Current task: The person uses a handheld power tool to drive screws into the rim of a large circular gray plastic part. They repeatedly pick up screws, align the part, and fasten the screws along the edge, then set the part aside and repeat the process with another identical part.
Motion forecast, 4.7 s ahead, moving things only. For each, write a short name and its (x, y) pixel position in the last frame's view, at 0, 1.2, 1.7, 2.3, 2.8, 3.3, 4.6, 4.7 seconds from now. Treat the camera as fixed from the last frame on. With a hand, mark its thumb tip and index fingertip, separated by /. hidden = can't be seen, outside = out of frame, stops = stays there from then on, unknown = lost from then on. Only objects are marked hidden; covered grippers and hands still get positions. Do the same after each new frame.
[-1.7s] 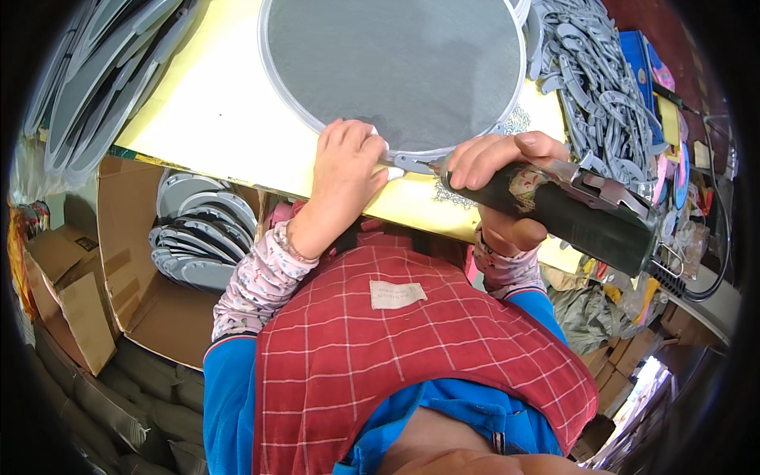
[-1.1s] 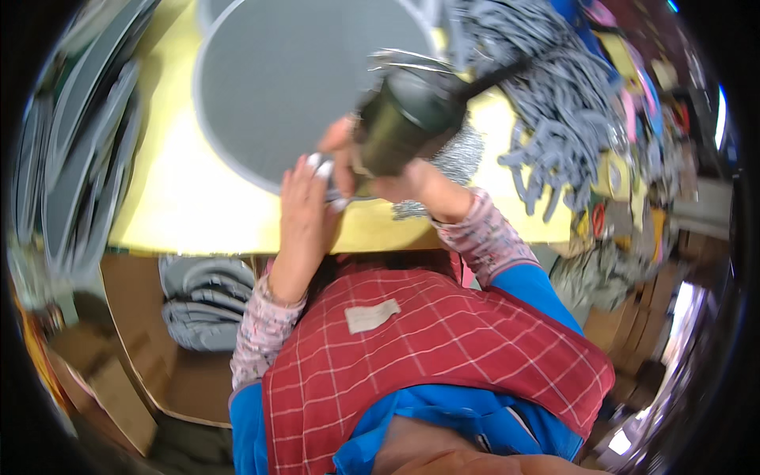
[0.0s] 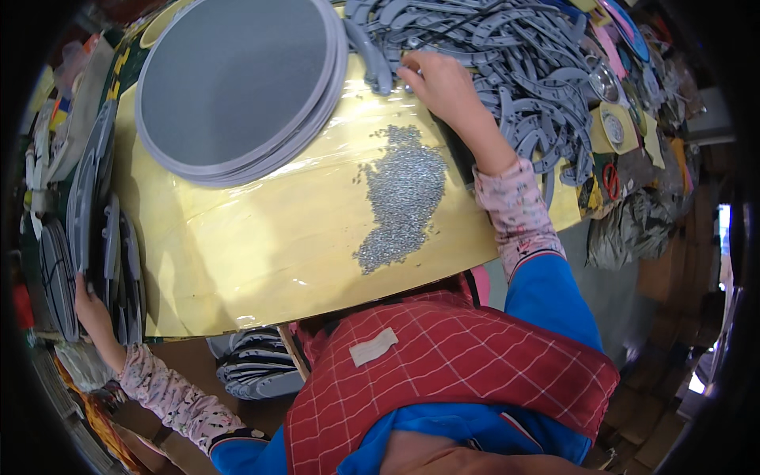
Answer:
round gray mesh screen: (90, 190) (114, 178) stops
round gray mesh screen: (235, 81) (272, 164) (273, 178) (276, 155) (270, 174) stops
curved gray handle half, ribbed: (410, 65) (307, 262) (307, 266) (334, 254) (301, 278) (301, 278) hidden hidden
curved gray handle half, smooth: hidden hidden hidden (505, 135) (344, 172) (342, 173) (317, 259) (318, 259)
left hand: (86, 289)/(79, 272) (325, 278)/(324, 258) (322, 278)/(324, 255) (325, 285)/(324, 268) (364, 262)/(362, 233) (378, 310)/(384, 290) (324, 270)/(334, 246) (325, 269)/(336, 246)
right hand: (400, 72)/(409, 61) (381, 176)/(377, 175) (388, 191)/(379, 187) (517, 147)/(520, 139) (435, 168)/(439, 160) (340, 213)/(323, 209) (382, 192)/(384, 180) (396, 179)/(400, 165)

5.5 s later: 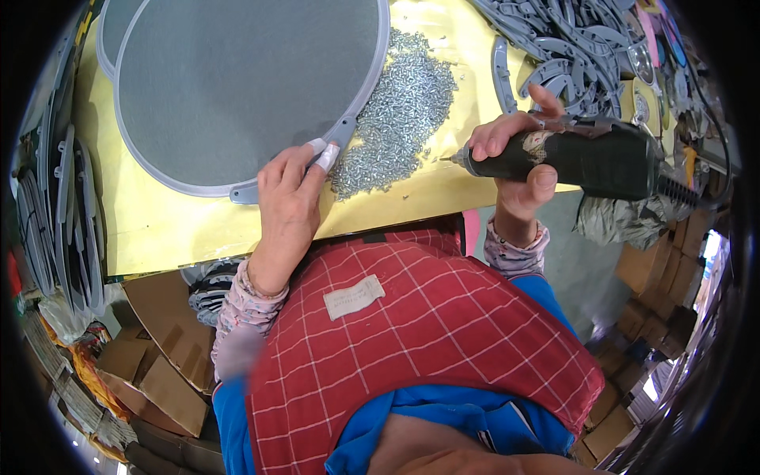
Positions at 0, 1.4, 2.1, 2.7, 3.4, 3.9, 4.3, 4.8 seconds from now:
dark green electric screwdriver: (568, 162) (461, 206) (326, 188) (426, 182) (444, 186) (375, 37) (417, 96) (461, 195)
round gray mesh screen: (252, 77) (242, 91) (236, 101) (238, 94) (239, 92) (237, 93) (231, 93) (228, 88)
curved gray handle half, smooth: (303, 169) (314, 159) (308, 165) (312, 158) (314, 160) (320, 169) (325, 153) (327, 137)
left hand: (313, 179)/(332, 149) (351, 176)/(355, 159) (338, 173)/(338, 138) (345, 171)/(346, 147) (337, 168)/(341, 136) (344, 175)/(349, 145) (345, 157)/(348, 124) (346, 162)/(342, 148)
right hand: (547, 178)/(526, 79) (500, 259)/(450, 96) (360, 219)/(319, 112) (467, 233)/(400, 78) (480, 243)/(419, 55) (380, 102)/(337, 29) (420, 141)/(374, 30) (510, 253)/(429, 76)

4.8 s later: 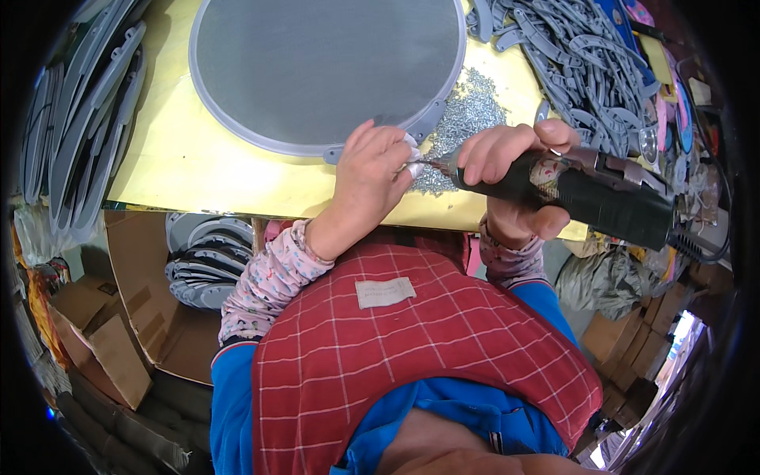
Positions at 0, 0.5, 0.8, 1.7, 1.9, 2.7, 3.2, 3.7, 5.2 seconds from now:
dark green electric screwdriver: (568, 194) (536, 185) (489, 171) (538, 190) (542, 200) (540, 191) (540, 198) (534, 205) (495, 161)
curved gray handle half, ribbed: hidden (410, 147) (395, 154) (433, 140) (434, 141) (438, 136) (439, 136) (439, 137) hidden
curved gray handle half, smooth: (394, 140) (402, 138) (392, 146) (425, 132) (426, 132) (428, 129) (429, 128) (431, 128) (424, 129)
left hand: (404, 168)/(409, 154) (383, 165)/(381, 145) (347, 167)/(351, 142) (389, 180)/(392, 164) (386, 183)/(391, 161) (392, 184)/(389, 167) (387, 185)/(384, 168) (391, 182)/(390, 169) (377, 160)/(373, 147)
right hand: (567, 250)/(547, 119) (533, 249)/(503, 97) (472, 214)/(439, 108) (540, 243)/(507, 121) (541, 253)/(514, 125) (545, 250)/(514, 116) (534, 256)/(509, 126) (530, 265)/(504, 125) (476, 210)/(449, 94)

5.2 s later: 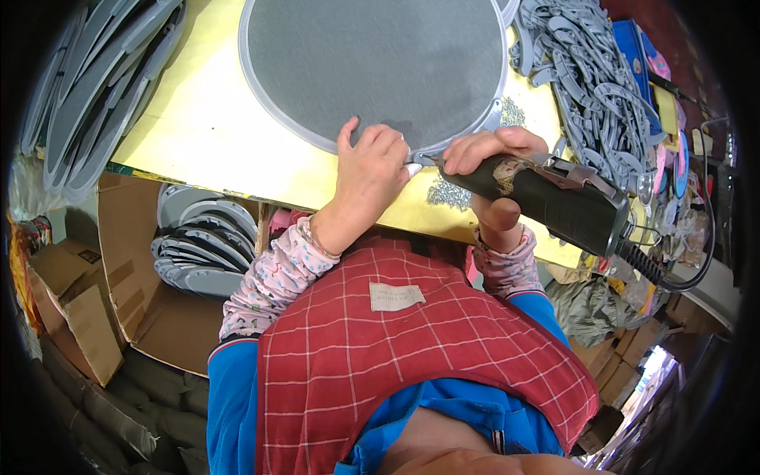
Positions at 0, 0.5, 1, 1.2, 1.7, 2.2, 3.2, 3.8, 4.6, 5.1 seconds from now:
dark green electric screwdriver: (537, 192) (537, 117) (542, 122) hidden hidden hidden (552, 138) stops
round gray mesh screen: (373, 62) (375, 42) (356, 23) outside (85, 24) (122, 19) hidden hidden hidden hidden
round gray mesh screen: hidden outside outside outside outside outside outside outside outside (385, 12)
curved gray handle half, smooth: (451, 145) (439, 155) (491, 125) (541, 95) outside outside hidden hidden hidden hidden
stack of gray mesh screens with handles: (109, 90) (109, 90) (109, 90) (109, 90) (106, 74) (134, 24) (215, 260) stops
curved gray handle half, ribbed: hidden hidden hidden hidden hidden hidden hidden (523, 50) (372, 151) (380, 156)
left hand: (399, 167)/(400, 154) (398, 166)/(395, 127) (407, 143)/(419, 118) (336, 156)/(261, 114) (59, 177)/(76, 143) (90, 94)/(94, 89) (151, 254)/(147, 254) (385, 140)/(409, 122) (380, 180)/(398, 152) (372, 183)/(385, 162)
right hand: (513, 231)/(501, 123) (532, 138)/(484, 80) (505, 149)/(555, 112) (537, 97)/(554, 73) outside outside/(152, 7) (477, 162)/(471, 148) (520, 76)/(533, 69) (474, 66)/(465, 56) (474, 73)/(467, 62)

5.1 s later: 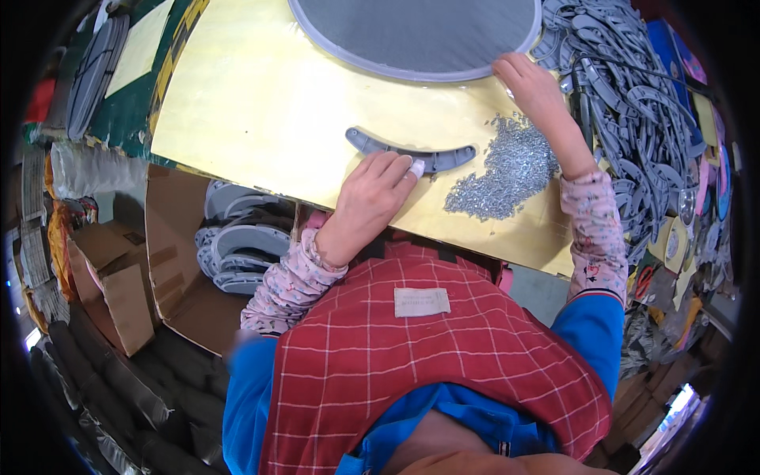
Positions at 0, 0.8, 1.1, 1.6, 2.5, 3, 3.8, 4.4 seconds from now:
round gray mesh screen: (418, 21) (411, 66) (413, 69) (411, 66) (405, 67) (417, 46) (413, 45) (410, 40)
curved gray plastic handle piece: hidden hidden hidden hidden hidden hidden (547, 52) (554, 117)
left hand: (403, 185)/(416, 166) (397, 187)/(409, 167) (399, 186)/(414, 166) (400, 186)/(414, 166) (399, 189)/(414, 169) (386, 187)/(397, 179) (382, 179)/(386, 178) (377, 168)/(385, 166)
right hand: (507, 81)/(498, 69) (517, 145)/(506, 129) (519, 149)/(507, 135) (523, 147)/(511, 132) (516, 147)/(507, 136) (566, 80)/(571, 74) (536, 34)/(549, 28) (667, 120)/(666, 110)

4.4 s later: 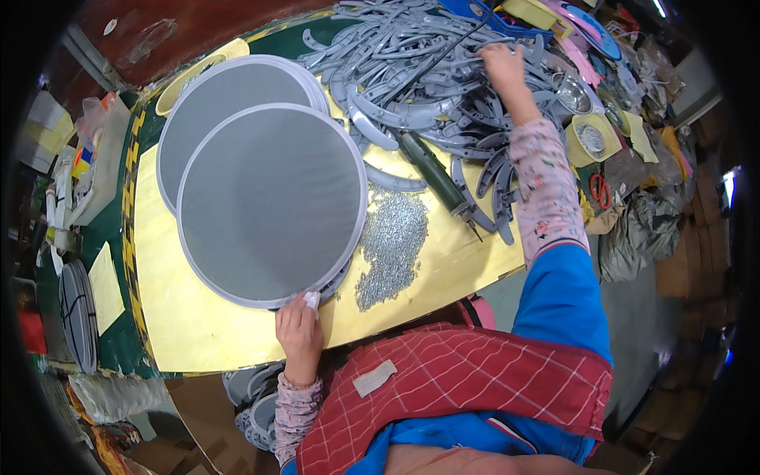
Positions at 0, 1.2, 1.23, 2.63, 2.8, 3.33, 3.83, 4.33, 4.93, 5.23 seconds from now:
dark green electric screwdriver: (432, 172) (432, 172) (432, 172) (409, 259) (380, 266) (370, 273) (382, 233) (331, 199) (340, 273) (346, 274)
round gray mesh screen: (272, 205) (277, 226) (278, 225) (281, 244) (282, 245) (281, 239) (279, 238) (283, 241) (279, 235) (279, 235)
curved gray handle half, smooth: (505, 57) (319, 295) (321, 295) (330, 292) (332, 289) (334, 286) (333, 289) (337, 290) (330, 283) (331, 282)
left hand: (309, 311)/(311, 306) (329, 310)/(331, 285) (328, 310)/(331, 285) (357, 298)/(355, 274) (366, 296)/(360, 275) (364, 291)/(357, 284) (364, 293)/(356, 286) (367, 294)/(359, 284) (359, 283)/(353, 272) (360, 284)/(353, 271)
right hand: (493, 63)/(486, 55) (364, 252)/(357, 244) (366, 248)/(359, 240) (485, 280)/(438, 195) (463, 276)/(405, 198) (445, 289)/(393, 205) (417, 240)/(380, 175) (345, 222)/(317, 188) (411, 290)/(345, 217) (422, 294)/(354, 222)

